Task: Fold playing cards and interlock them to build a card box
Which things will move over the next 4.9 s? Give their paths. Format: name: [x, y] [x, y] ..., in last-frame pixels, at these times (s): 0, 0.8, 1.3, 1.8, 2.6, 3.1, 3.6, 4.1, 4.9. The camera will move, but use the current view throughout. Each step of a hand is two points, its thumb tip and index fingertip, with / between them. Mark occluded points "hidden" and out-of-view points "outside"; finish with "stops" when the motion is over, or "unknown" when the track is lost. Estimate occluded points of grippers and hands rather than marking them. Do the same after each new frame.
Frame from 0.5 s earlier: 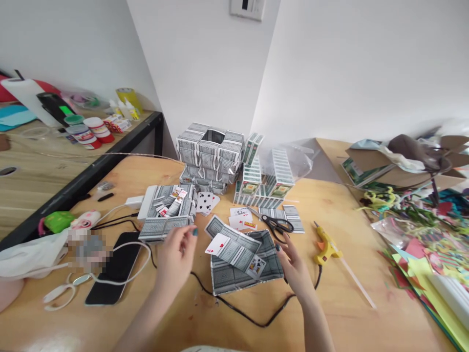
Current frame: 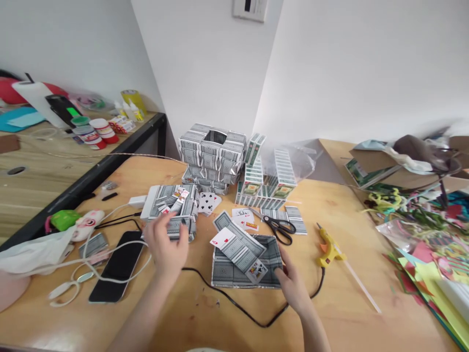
open tray made of playing cards: [247, 264] [247, 264] [246, 264] [246, 265] [246, 264] [247, 264] [245, 266] [235, 277] [232, 274]
flat panel of cards with a red ace: [240, 246] [240, 246] [240, 246] [240, 246] [240, 246] [240, 246] [238, 247] [229, 254] [225, 253]
red-suit playing card: [245, 224] [245, 224] [245, 224] [245, 224] [245, 224] [245, 224] [245, 224] [245, 224] [254, 221]
left hand: [187, 224]/[178, 212] [174, 196]/[175, 187] [174, 204]/[173, 194] [177, 212]/[166, 186] [168, 207]/[166, 191] [156, 223]/[163, 213] [208, 248]/[214, 234] [210, 264]/[206, 240] [201, 264]/[205, 236]
right hand: [276, 269]/[276, 242] [277, 269]/[274, 247] [278, 269]/[274, 247] [278, 268]/[274, 248] [277, 265]/[274, 248] [275, 267]/[281, 241] [276, 261]/[277, 238] [267, 235]/[260, 234] [259, 228]/[261, 231]

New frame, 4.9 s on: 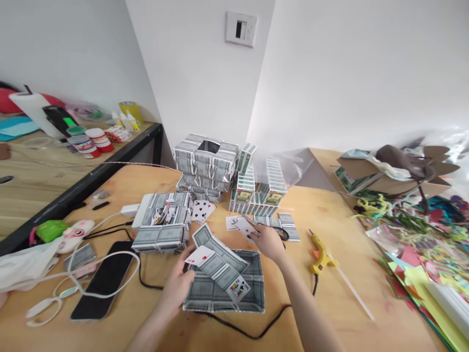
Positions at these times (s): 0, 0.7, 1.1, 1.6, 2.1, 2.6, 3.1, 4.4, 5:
open tray made of playing cards: [224, 284] [169, 215] stops
flat panel of cards with a red ace: [218, 262] [147, 200] stops
red-suit playing card: [246, 228] [263, 248] [240, 233] [233, 226] [229, 225] [228, 226] [233, 231] [231, 236] [233, 232]
left hand: [192, 274]/[197, 245] [136, 215]/[130, 205] [194, 250]/[181, 234] [233, 235]/[233, 218] [233, 236]/[231, 216] [230, 226]/[228, 221] [232, 227]/[236, 224] [229, 227]/[232, 229] [231, 229]/[233, 227]
right hand: [252, 235]/[254, 239] [265, 253]/[267, 263] [240, 236]/[244, 237] [237, 231]/[235, 232] [240, 230]/[237, 228] [232, 236]/[234, 226] [239, 229]/[237, 230] [232, 236]/[235, 241] [236, 232]/[237, 234]

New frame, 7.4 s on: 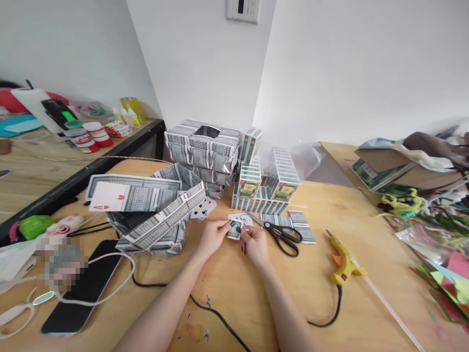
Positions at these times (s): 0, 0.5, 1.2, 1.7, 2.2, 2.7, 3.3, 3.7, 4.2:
open tray made of playing cards: [158, 210] [158, 210] [158, 210] [158, 210] [158, 210] [158, 210] [158, 210] [176, 217] [237, 262]
flat panel of cards with a red ace: [133, 195] [133, 195] [133, 195] [133, 195] [133, 195] [133, 195] [133, 195] [168, 205] [227, 238]
left hand: [232, 224]/[233, 232] [231, 223]/[232, 230] [231, 224]/[228, 233] [231, 223]/[226, 233] [231, 223]/[225, 236] [234, 228]/[232, 243] [205, 239]/[202, 230] [170, 255]/[166, 264] [222, 296]/[221, 292]

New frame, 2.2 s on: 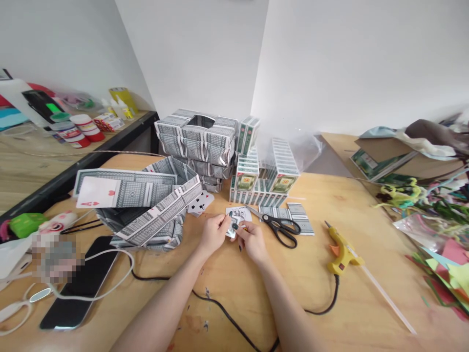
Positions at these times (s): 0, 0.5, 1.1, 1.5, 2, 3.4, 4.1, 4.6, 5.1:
open tray made of playing cards: [151, 205] [151, 205] [151, 205] [170, 212] [235, 256] [222, 248] stops
flat panel of cards with a red ace: [125, 190] [125, 190] [125, 190] [162, 200] [225, 232] [220, 231] stops
bunch of folded playing cards: hidden hidden hidden hidden [140, 203] [155, 198] [172, 209] [214, 268] [214, 268]
left hand: [229, 217]/[223, 230] [232, 222]/[230, 236] [201, 234]/[198, 225] [164, 251]/[161, 261] [220, 290]/[219, 286] [157, 190]/[161, 187] [183, 208]/[185, 195] [149, 201]/[152, 200] [191, 215]/[196, 202]

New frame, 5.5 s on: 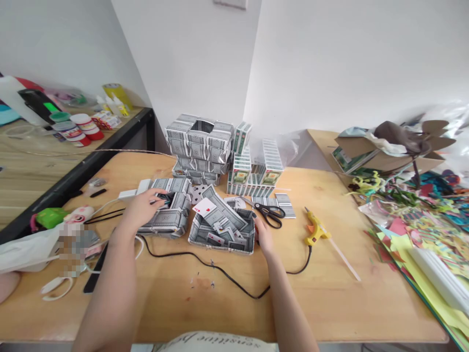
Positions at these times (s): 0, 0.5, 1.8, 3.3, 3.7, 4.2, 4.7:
card box with a rectangular opening: [166, 207] [166, 207] [166, 206] [234, 202] [225, 199] [224, 206] [225, 213]
left hand: [165, 201]/[167, 195] [154, 192]/[153, 192] [172, 203]/[175, 203] [220, 186]/[220, 167] [191, 175]/[226, 187] [202, 197]/[205, 189] [194, 195]/[204, 193]
right hand: [254, 217]/[248, 222] [254, 217]/[249, 225] [254, 217]/[248, 225] [256, 225]/[239, 201] [235, 231]/[236, 190] [266, 200]/[261, 211] [279, 211]/[278, 232]

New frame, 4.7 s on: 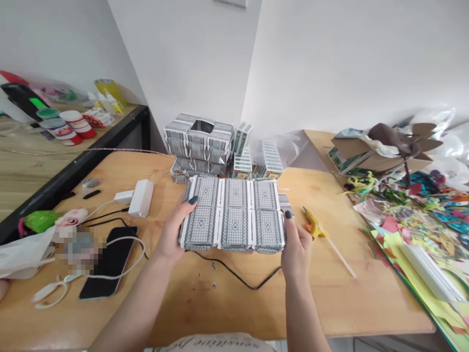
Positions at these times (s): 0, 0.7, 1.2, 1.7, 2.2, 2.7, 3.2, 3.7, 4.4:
card box with a rectangular opening: [232, 214] [229, 192] [242, 215] [240, 213] [219, 208] [214, 204] [204, 198] [206, 198] [198, 192]
folded playing card: hidden hidden hidden hidden hidden hidden [223, 201] [227, 204] [247, 200]
left hand: [196, 195]/[206, 193] [199, 183]/[198, 168] [244, 266]/[264, 267] [225, 207]/[225, 188] [206, 203]/[194, 180] [215, 209]/[204, 171] [206, 203]/[193, 164] [201, 204]/[188, 163] [193, 197]/[178, 160]
right hand: [282, 211]/[281, 230] [291, 203]/[277, 202] [270, 211]/[257, 212] [268, 213]/[257, 208] [262, 208]/[253, 204] [223, 218]/[226, 224] [221, 218]/[216, 212] [229, 227]/[217, 219] [263, 212]/[256, 208]

